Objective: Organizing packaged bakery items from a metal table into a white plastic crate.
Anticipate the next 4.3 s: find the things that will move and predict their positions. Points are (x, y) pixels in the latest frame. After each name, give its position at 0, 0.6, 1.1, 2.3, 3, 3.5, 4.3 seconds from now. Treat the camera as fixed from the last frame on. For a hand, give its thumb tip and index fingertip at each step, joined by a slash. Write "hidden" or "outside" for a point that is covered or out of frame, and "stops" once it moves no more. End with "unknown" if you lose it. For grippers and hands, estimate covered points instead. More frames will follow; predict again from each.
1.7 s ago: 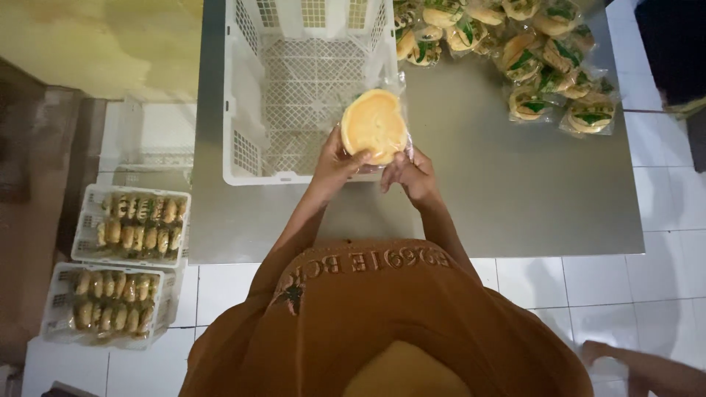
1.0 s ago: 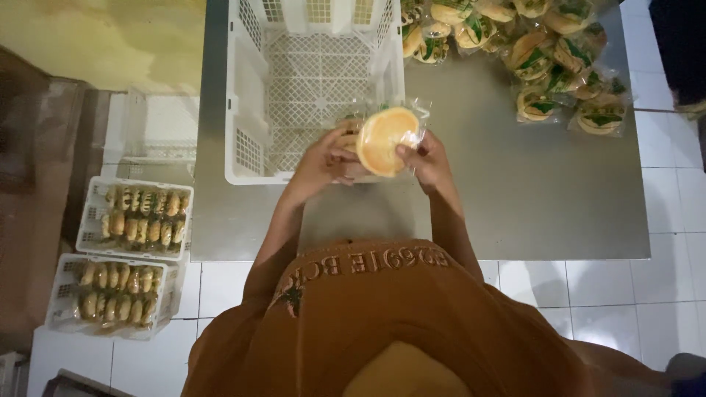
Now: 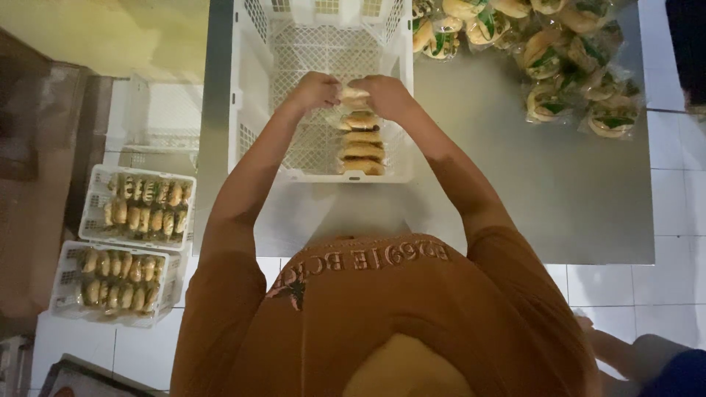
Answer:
plastic-wrapped bun: (353, 96) (351, 107) (367, 103) (373, 113) stops
plastic-wrapped bun: (463, 7) (463, 7) (463, 7) (453, 61) (388, 144) (387, 172) (402, 187)
left hand: (340, 84)/(339, 86) (344, 102)/(340, 104) (348, 105)/(337, 95) (380, 127)/(384, 116) (344, 156)/(341, 137) (354, 154)/(352, 150) (363, 158)/(367, 159)
right hand: (368, 97)/(352, 79) (370, 120)/(347, 95) (369, 90)/(354, 57) (484, 86)/(489, 84) (422, 172)/(442, 140) (416, 193)/(421, 162) (454, 174)/(437, 168)

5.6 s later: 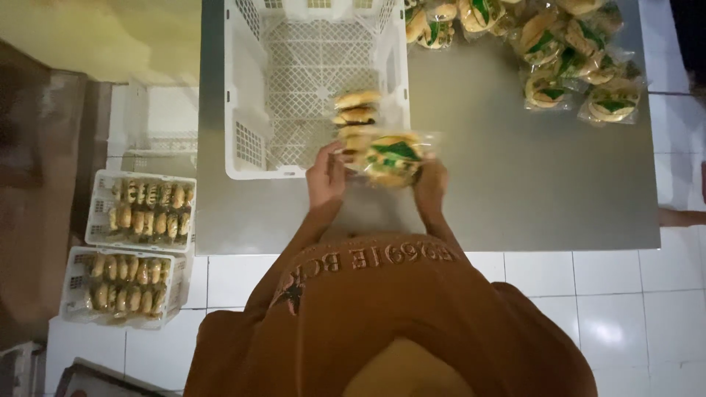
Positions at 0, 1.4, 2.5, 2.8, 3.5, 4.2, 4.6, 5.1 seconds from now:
plastic-wrapped bun: (393, 159) (406, 151) (348, 82) (348, 87) (345, 83) (362, 83) stops
plastic-wrapped bun: (546, 92) (546, 92) (546, 92) (546, 92) (546, 92) (552, 71) (518, 93) (477, 130)
left hand: (337, 158)/(336, 140) (382, 158)/(369, 126) (337, 83)/(331, 77) (331, 83)/(326, 91) (334, 84)/(326, 93) (355, 105)/(342, 81) (370, 120)/(366, 107) (399, 142)/(398, 133)
right hand: (428, 157)/(416, 168) (445, 150)/(429, 155) (371, 79)/(367, 80) (366, 82)/(364, 72) (367, 72)/(359, 51) (522, 78)/(560, 72) (501, 106)/(523, 96) (498, 140)/(500, 133)

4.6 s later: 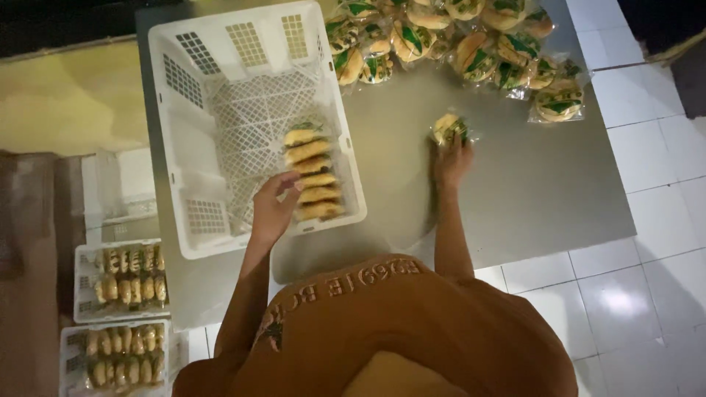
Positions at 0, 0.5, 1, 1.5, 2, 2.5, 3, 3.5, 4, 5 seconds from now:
plastic-wrapped bun: (450, 130) (416, 173) (337, 252) (307, 263) (283, 250) (299, 287) (297, 277) (271, 259) (168, 245) (160, 257)
left hand: (299, 189)/(294, 175) (328, 208)/(328, 196) (307, 214)/(326, 195) (295, 225)/(303, 210) (265, 212)/(283, 206) (303, 225)/(320, 220) (294, 211)/(310, 215) (250, 208)/(272, 208) (137, 229)/(163, 216) (139, 243)/(157, 232)
right hand: (440, 142)/(457, 130) (441, 176)/(441, 169) (402, 220)/(398, 213) (367, 215)/(364, 215) (358, 215)/(354, 217) (343, 225)/(345, 227) (344, 215)/(361, 230) (320, 256)/(317, 228) (346, 221)/(336, 211) (314, 197)/(311, 197)

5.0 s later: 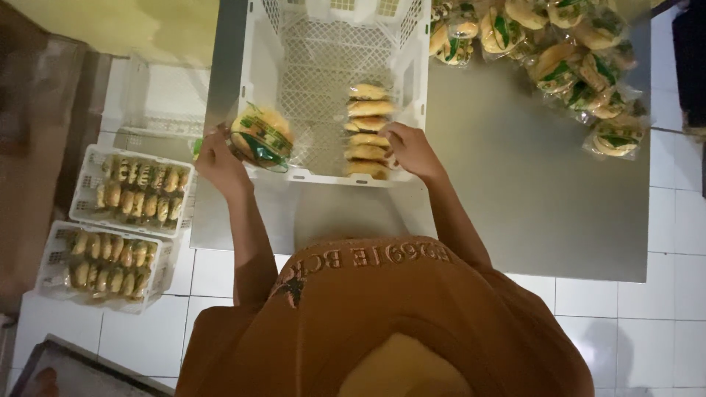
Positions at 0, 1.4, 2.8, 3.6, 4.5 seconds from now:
plastic-wrapped bun: (261, 137) (366, 75) (374, 68) stops
plastic-wrapped bun: (500, 31) (500, 31) (492, 28) (466, 103) (407, 165)
left hand: (212, 130)/(228, 125) (355, 60)/(353, 75) (362, 102)/(334, 46) (423, 134)/(408, 94) (377, 139)/(387, 142)
right hand: (388, 132)/(381, 132) (384, 72)/(379, 66) (479, 54)/(475, 65) (509, 136)/(498, 128) (452, 148)/(440, 153)

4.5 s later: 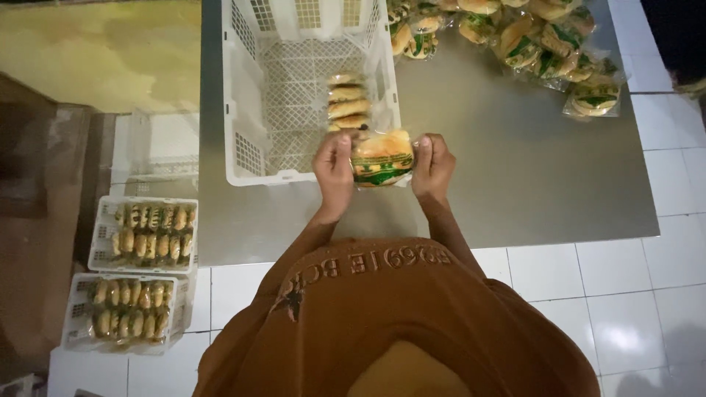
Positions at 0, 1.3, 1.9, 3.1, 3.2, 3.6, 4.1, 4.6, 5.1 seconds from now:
plastic-wrapped bun: (382, 158) (383, 163) (369, 164) (340, 102) (340, 87) (334, 44) (342, 62) stops
left hand: (349, 137)/(361, 140) (338, 139)/(346, 144) (331, 145)/(334, 155) (314, 116)/(296, 82) (311, 89)/(312, 68) (316, 43)/(320, 49) (338, 62)/(331, 72) (343, 71)/(335, 71) (351, 74)/(342, 65)
right hand: (425, 137)/(416, 145) (435, 142)/(431, 146) (436, 139)/(437, 135) (375, 136)/(368, 106) (367, 123)/(360, 91) (362, 48)/(354, 40) (366, 56)/(360, 58) (356, 58)/(355, 50) (400, 67)/(409, 69)

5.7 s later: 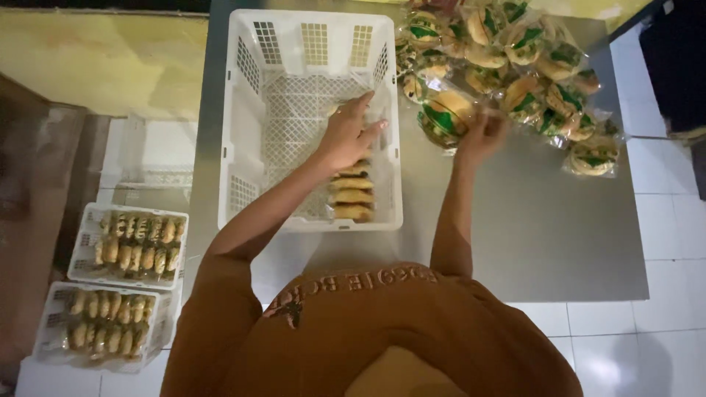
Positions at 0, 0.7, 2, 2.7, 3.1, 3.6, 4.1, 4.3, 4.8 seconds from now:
plastic-wrapped bun: (446, 118) (385, 213) (360, 208) (363, 212) (365, 218) (345, 193) (353, 202) (352, 198) (362, 111)
left hand: (382, 127)/(369, 97) (340, 175)/(350, 175) (313, 191)/(311, 181) (346, 184)/(353, 180) (326, 180)/(339, 185) (289, 164)/(306, 171) (310, 169)/(325, 174) (308, 163)/(320, 160) (359, 141)/(351, 104)
right hand: (478, 111)/(484, 107) (446, 192)/(441, 185) (393, 204)/(394, 186) (399, 205)/(398, 201) (418, 196)/(411, 197) (381, 216)/(379, 202) (388, 180)/(383, 176) (390, 167)/(383, 169) (386, 99)/(384, 100)

